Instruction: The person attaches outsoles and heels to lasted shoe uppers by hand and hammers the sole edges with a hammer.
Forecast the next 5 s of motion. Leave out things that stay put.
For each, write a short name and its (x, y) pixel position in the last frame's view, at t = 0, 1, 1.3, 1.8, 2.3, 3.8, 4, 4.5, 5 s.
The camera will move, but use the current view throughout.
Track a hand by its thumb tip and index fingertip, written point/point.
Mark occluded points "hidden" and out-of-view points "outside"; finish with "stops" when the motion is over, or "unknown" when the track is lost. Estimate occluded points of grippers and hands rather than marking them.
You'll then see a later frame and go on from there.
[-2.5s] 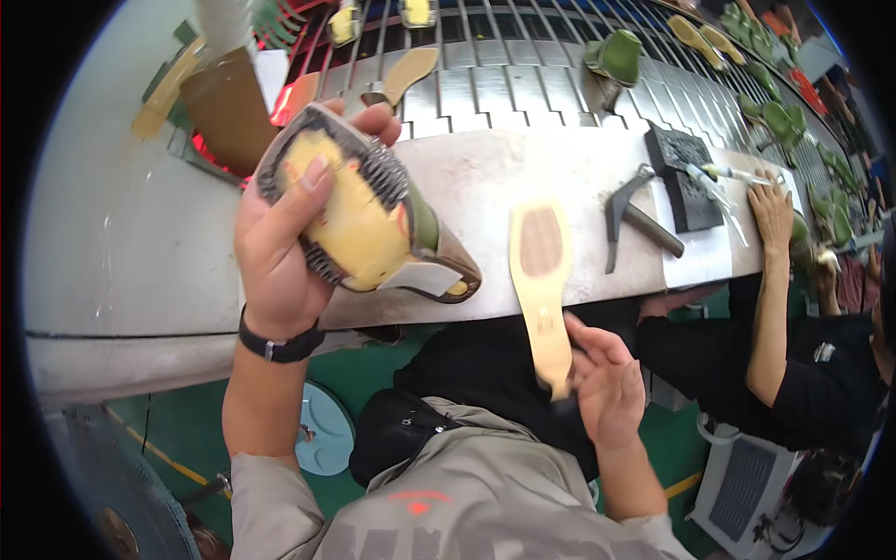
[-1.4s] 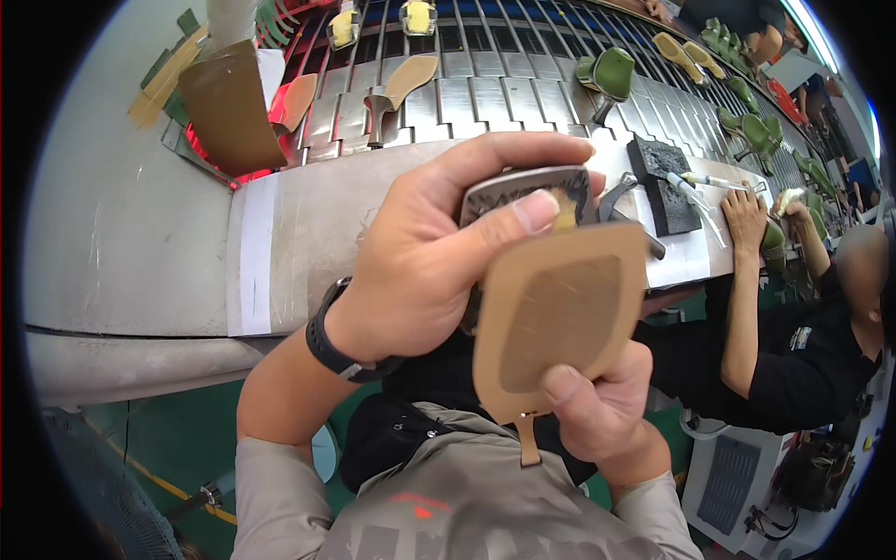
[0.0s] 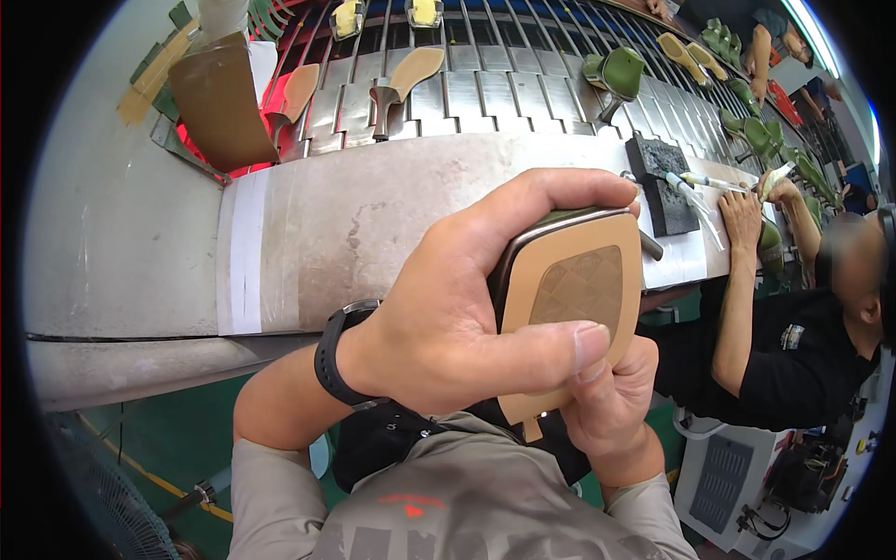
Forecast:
green lasted shoe upper: (507, 266) (540, 244) (559, 205) (485, 308) (440, 313) (469, 245) (506, 252) (466, 288) (486, 284)
tan outsole with metallic heel: (567, 315) (609, 250) (614, 252) (464, 376) (407, 381) (522, 226) (563, 269) (502, 285) (530, 361)
left hand: (591, 342)/(605, 181) (596, 152)/(613, 101) (608, 217)/(615, 109) (382, 324)/(478, 229) (362, 284)/(396, 271) (551, 68)/(578, 66) (538, 79)/(578, 121) (477, 135)/(509, 183) (482, 180)/(521, 215)
right hand: (583, 347)/(537, 347) (639, 211)/(587, 213) (636, 229)/(585, 233) (480, 403)/(495, 395) (420, 417)/(441, 404) (559, 224)/(553, 215) (630, 177)/(625, 146) (535, 339)/(552, 291) (577, 417)/(568, 368)

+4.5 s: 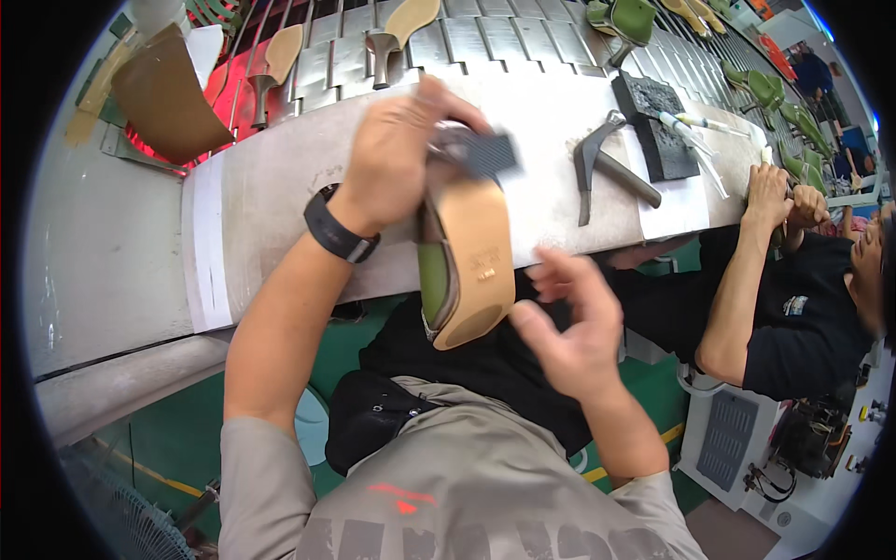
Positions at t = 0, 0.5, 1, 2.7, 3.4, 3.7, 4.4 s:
green lasted shoe upper: (434, 252) (450, 247) (428, 243) (444, 233) (454, 243) (437, 237) (443, 209)
tan outsole with metallic heel: (476, 245) (515, 332) (469, 229) (490, 199) (500, 210) (482, 209) (450, 144)
left hand: (426, 75)/(475, 129) (424, 122)/(491, 163) (395, 114)/(488, 164) (473, 87)/(490, 94) (492, 81)/(489, 101) (491, 113)/(469, 80) (397, 119)/(367, 89)
right hand: (520, 304)/(537, 246) (572, 395)/(559, 337) (510, 267)/(446, 247) (485, 193)/(518, 206) (472, 179)/(504, 184) (479, 205)/(491, 185) (431, 152)/(455, 123)

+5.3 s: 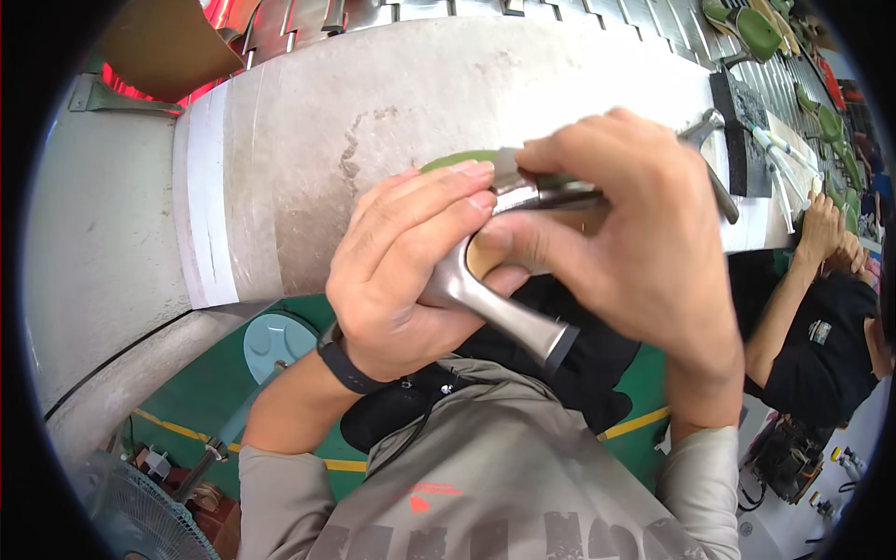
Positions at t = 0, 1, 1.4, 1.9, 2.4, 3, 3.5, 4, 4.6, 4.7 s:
green lasted shoe upper: (497, 175) (559, 144) (567, 156) (582, 133) (583, 145) (588, 148) (594, 162) (596, 152) (572, 151) (576, 144)
tan outsole with metallic heel: (483, 266) (542, 222) (549, 236) (575, 204) (620, 156) (619, 190) (611, 197) (620, 172) (530, 237) (529, 237)
cobbler's hammer: (711, 161) (711, 161) (711, 161) (711, 161) (716, 233) (754, 113) (757, 176) (647, 298) (616, 306) (599, 311)
left hand: (527, 279)/(497, 197) (500, 261)/(553, 136) (509, 267)/(562, 153) (558, 258)/(567, 129) (570, 200)/(608, 75) (557, 215)/(629, 107) (547, 203)/(621, 87) (563, 204)/(624, 84) (551, 177)/(556, 103) (553, 174)/(557, 100)
right hand: (526, 229)/(548, 164) (568, 208)/(574, 113) (589, 213)/(577, 134) (702, 142)/(712, 111) (676, 198)/(683, 167) (715, 110)/(692, 96) (707, 203)/(690, 155) (574, 279)/(612, 228) (561, 285)/(592, 241) (555, 281)/(586, 246)

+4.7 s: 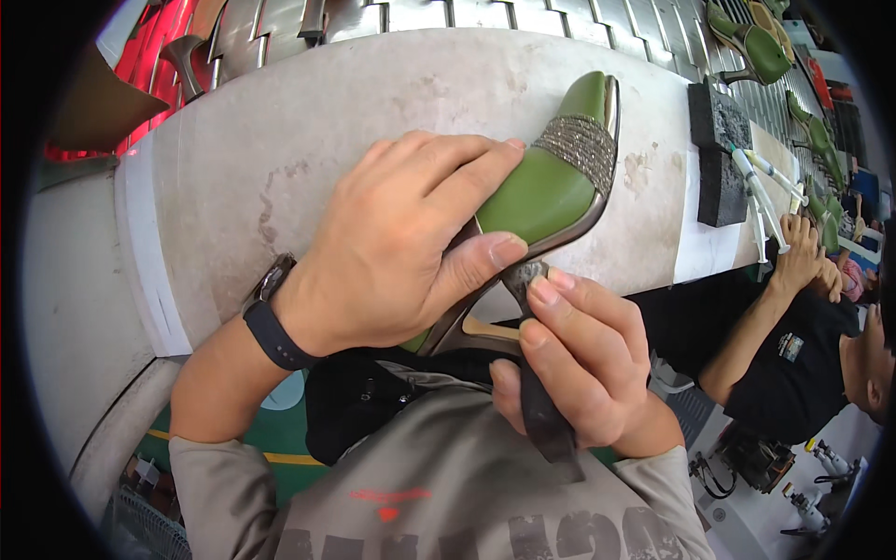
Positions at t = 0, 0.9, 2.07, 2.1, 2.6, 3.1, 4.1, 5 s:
green lasted shoe upper: (532, 199) (507, 194) (664, 372) (672, 368) (480, 379) (412, 271) (402, 259) (408, 256)
tan outsole with metallic heel: (476, 305) (485, 284) (698, 375) (703, 373) (660, 445) (479, 259) (468, 239) (463, 232)
cobbler's hammer: (543, 392) (671, 404) hidden hidden hidden (604, 477) (572, 512) (614, 432)
left hand: (504, 237)/(514, 144) (509, 222)/(508, 133) (685, 382)/(833, 278) (689, 377)/(830, 287) (651, 381)/(786, 380) (511, 356)/(482, 342) (472, 340)/(479, 336) (471, 347)/(478, 345)
right hand: (503, 346)/(535, 321) (570, 328)/(592, 280) (759, 525)/(795, 443) outside/(791, 511) unknown

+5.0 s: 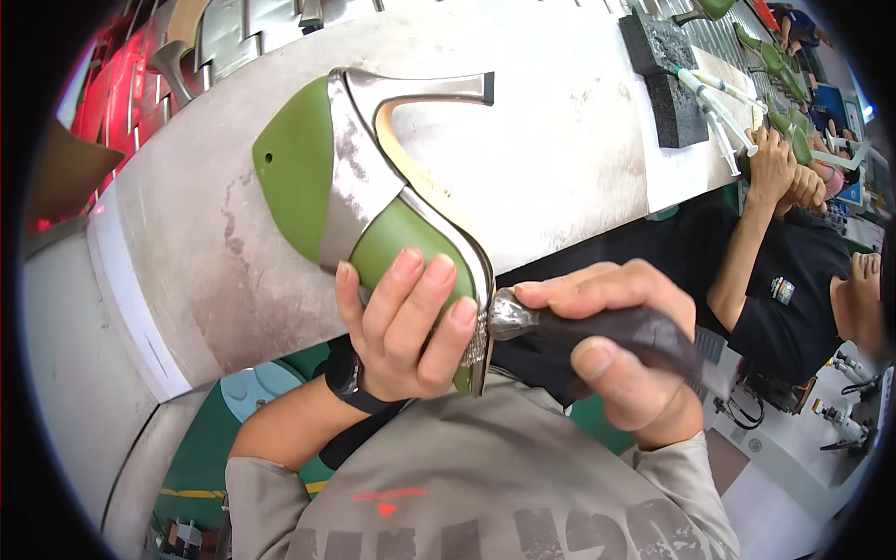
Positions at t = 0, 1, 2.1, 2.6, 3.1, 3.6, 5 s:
green lasted shoe upper: (378, 224) (418, 243) (355, 219) (347, 233) (357, 223) (354, 241) outside
tan outsole with metallic heel: (427, 189) (488, 154) (410, 180) (400, 194) (415, 188) (392, 189) outside
cobbler's hammer: (623, 333) (569, 110) (643, 256) (629, 295) (622, 203) (530, 99) (575, 116)
left hand: (460, 304)/(465, 295) (510, 352)/(511, 344) (472, 307)/(448, 297) (467, 302)/(434, 294) (477, 304)/(452, 295) (456, 337)/(450, 334) (384, 300)/(374, 272)
right hand: (574, 344)/(569, 294) (462, 114)/(451, 116) (670, 276)/(651, 212) (652, 298)/(605, 274) (677, 180)/(600, 144) (365, 89)/(372, 133) outside

